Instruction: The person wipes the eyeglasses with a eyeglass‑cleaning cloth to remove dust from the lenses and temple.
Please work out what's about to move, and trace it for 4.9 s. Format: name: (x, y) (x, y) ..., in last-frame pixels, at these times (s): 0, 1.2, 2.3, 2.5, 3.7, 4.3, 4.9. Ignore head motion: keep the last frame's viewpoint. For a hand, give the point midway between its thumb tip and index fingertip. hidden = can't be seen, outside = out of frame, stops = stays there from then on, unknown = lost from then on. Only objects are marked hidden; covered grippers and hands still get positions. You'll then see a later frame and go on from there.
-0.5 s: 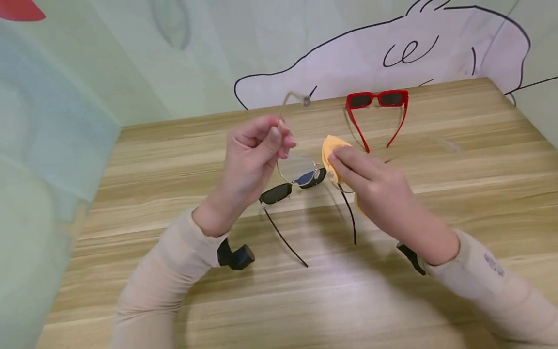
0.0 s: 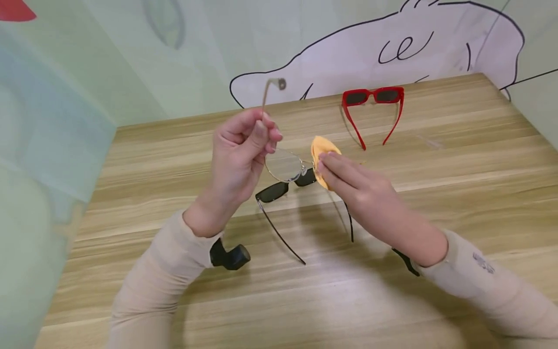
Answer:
gold wire-frame eyeglasses: (306, 167) (307, 167) (301, 170) (305, 166) (320, 178) (335, 165) (333, 160)
yellow cleaning cloth: (323, 156) (326, 158) (318, 170) (327, 170) (376, 187) (394, 181) (337, 132)
left hand: (258, 123) (257, 117) (247, 111) (248, 116) (274, 143) (275, 174) (278, 154)
right hand: (317, 172) (318, 177) (316, 189) (319, 181) (348, 170) (358, 153) (329, 141)

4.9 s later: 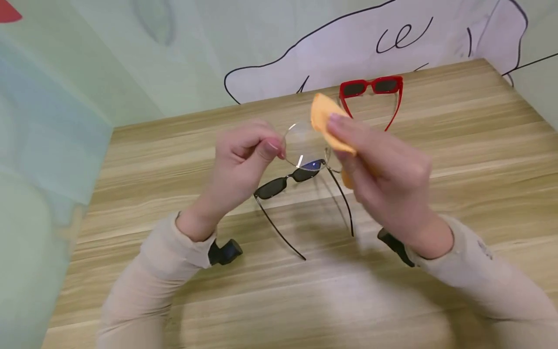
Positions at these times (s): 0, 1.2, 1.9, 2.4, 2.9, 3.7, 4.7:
gold wire-frame eyeglasses: (328, 155) (301, 176) (304, 174) (303, 189) (292, 170) (294, 171) (288, 167)
yellow cleaning cloth: (330, 126) (316, 141) (320, 138) (303, 151) (313, 161) (313, 155) (308, 175)
left hand: (271, 151) (276, 148) (274, 144) (282, 151) (263, 137) (251, 135) (240, 130)
right hand: (323, 135) (298, 159) (301, 157) (286, 168) (295, 177) (295, 173) (294, 193)

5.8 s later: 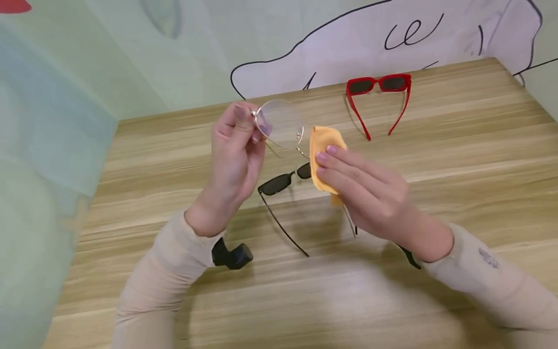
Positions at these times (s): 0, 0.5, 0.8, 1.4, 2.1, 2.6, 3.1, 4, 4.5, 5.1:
gold wire-frame eyeglasses: (301, 150) (302, 150) (300, 157) (302, 149) (303, 150) (302, 156) (297, 155) (309, 153) (299, 144) (297, 140)
yellow cleaning cloth: (325, 155) (332, 152) (326, 156) (337, 150) (333, 153) (326, 164) (324, 183) (329, 163) (331, 173) (330, 173)
left hand: (240, 111) (240, 111) (244, 116) (242, 111) (239, 112) (238, 111) (242, 111) (249, 125) (234, 121) (224, 111)
right hand: (312, 175) (316, 169) (316, 171) (320, 166) (316, 172) (310, 184) (310, 195) (315, 176) (326, 156) (331, 151)

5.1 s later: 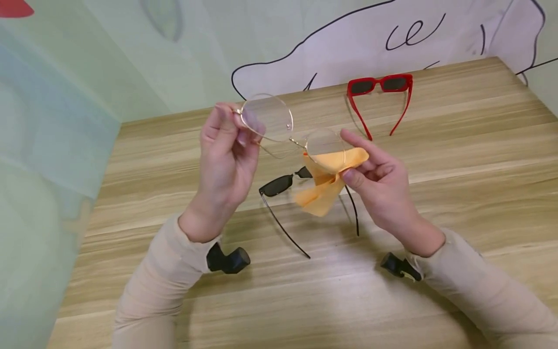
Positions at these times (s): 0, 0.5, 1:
gold wire-frame eyeglasses: (297, 142) (321, 138) (326, 112)
yellow cleaning cloth: (330, 175) (372, 155) (369, 149)
left hand: (225, 115) (243, 141) (240, 113)
right hand: (332, 153) (389, 133) (385, 118)

